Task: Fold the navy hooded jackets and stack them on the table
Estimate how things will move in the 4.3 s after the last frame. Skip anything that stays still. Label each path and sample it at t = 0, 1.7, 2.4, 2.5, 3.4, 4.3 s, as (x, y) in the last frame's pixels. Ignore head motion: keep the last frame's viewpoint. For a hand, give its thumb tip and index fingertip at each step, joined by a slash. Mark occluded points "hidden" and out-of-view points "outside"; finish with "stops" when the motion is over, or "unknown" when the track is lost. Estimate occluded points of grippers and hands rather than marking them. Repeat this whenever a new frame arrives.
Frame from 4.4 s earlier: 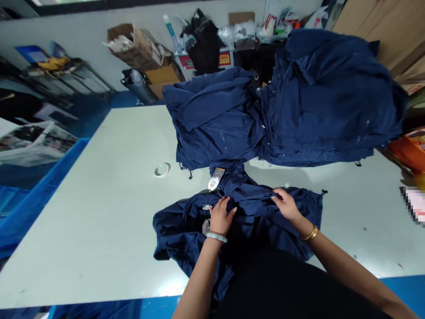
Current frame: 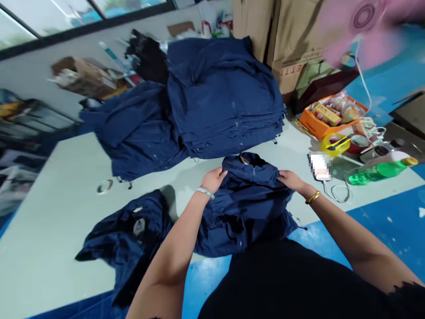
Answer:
navy hooded jacket: (247, 206) (297, 210) (256, 198) (255, 193) (254, 192) (251, 189)

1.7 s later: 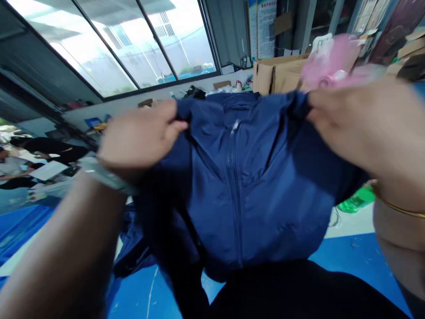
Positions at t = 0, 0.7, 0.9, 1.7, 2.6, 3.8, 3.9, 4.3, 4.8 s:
navy hooded jacket: (239, 182) (243, 203) (246, 202) (246, 201) (244, 198) (240, 202) (238, 201) (245, 199) (245, 204)
left hand: (180, 122)/(168, 118) (235, 188)/(229, 179) (232, 215)/(228, 205) (228, 204)/(226, 196) (229, 215)/(227, 205) (180, 221)/(182, 224) (190, 210)/(193, 213) (229, 201)/(232, 199) (209, 186)/(208, 188)

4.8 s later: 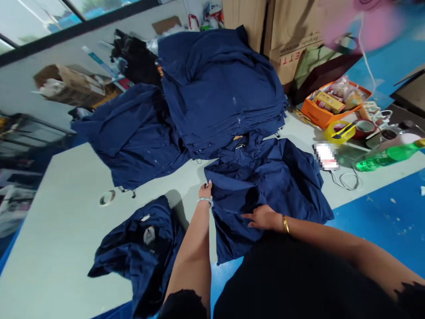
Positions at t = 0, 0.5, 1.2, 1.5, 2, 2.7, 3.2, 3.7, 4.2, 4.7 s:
navy hooded jacket: (262, 191) (253, 190) (257, 185) (255, 185) (259, 183) (260, 185) (259, 185) (259, 192) stops
left hand: (211, 181)/(210, 183) (205, 174)/(204, 175) (236, 180)/(230, 174) (236, 186)/(231, 179) (271, 200)/(266, 188) (275, 204)/(270, 191) (274, 202)/(270, 191) (252, 202)/(258, 202) (248, 219)/(241, 215) (238, 205)/(228, 196)
right hand: (249, 226)/(246, 217) (285, 192)/(285, 190) (272, 191)/(271, 181) unknown

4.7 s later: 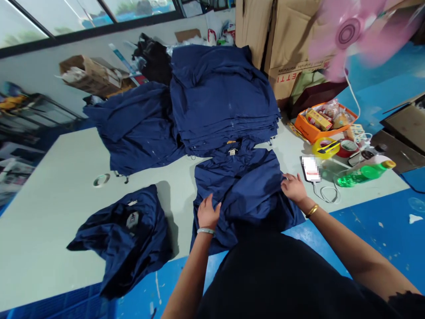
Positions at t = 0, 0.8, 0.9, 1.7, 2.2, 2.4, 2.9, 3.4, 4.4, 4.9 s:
navy hooded jacket: (242, 195) (238, 190) (237, 189) (235, 188) (235, 181) (236, 182) (236, 181) (233, 176) (237, 184) (236, 185)
left hand: (220, 203)/(213, 193) (238, 212)/(237, 199) (237, 213)/(236, 200) (218, 158)/(215, 161) (220, 162)/(219, 165) (221, 163)/(219, 165) (220, 162)/(219, 165) (218, 156)/(216, 160) (225, 183)/(227, 179) (228, 176)/(228, 174)
right hand: (283, 184)/(280, 185) (256, 197)/(254, 186) (255, 197)/(254, 187) (239, 155)/(237, 156) (241, 165)/(238, 166) (242, 166)/(238, 167) (240, 163)/(235, 163) (236, 159)/(231, 157) (248, 178)/(245, 174) (243, 171)/(245, 172)

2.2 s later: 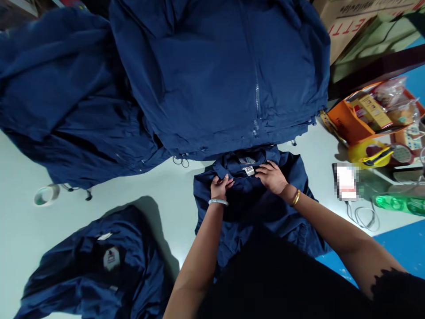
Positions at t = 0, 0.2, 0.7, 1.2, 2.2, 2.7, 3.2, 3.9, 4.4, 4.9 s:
left hand: (229, 173)/(226, 175) (229, 173)/(226, 174) (230, 173)/(226, 174) (230, 172)/(226, 176) (238, 204)/(240, 196) (242, 194)/(241, 190) (239, 207)/(235, 206) (233, 203)/(231, 201) (228, 200)/(220, 194) (219, 197)/(194, 191)
right hand: (258, 177)/(253, 178) (259, 178)/(254, 178) (257, 173)/(248, 171) (253, 170)/(244, 165) (271, 199)/(265, 192) (262, 187)/(263, 186) (281, 189)/(278, 183) (297, 218)/(294, 208) (301, 205)/(304, 198) (286, 174)/(305, 162)

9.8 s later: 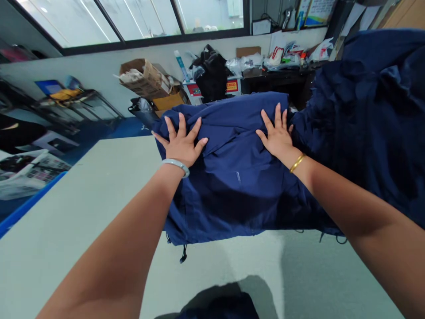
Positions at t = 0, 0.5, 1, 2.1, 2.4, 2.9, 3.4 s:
navy hooded jacket: (229, 164) (232, 160) (237, 166) (243, 168) stops
navy hooded jacket: (222, 308) (222, 308) (222, 308) outside outside outside hidden
left hand: (208, 139)/(198, 120) (210, 139)/(199, 125) (199, 148)/(190, 131) outside outside outside unknown
right hand: (256, 133)/(264, 112) (250, 132)/(254, 117) (261, 136)/(263, 124) outside unknown

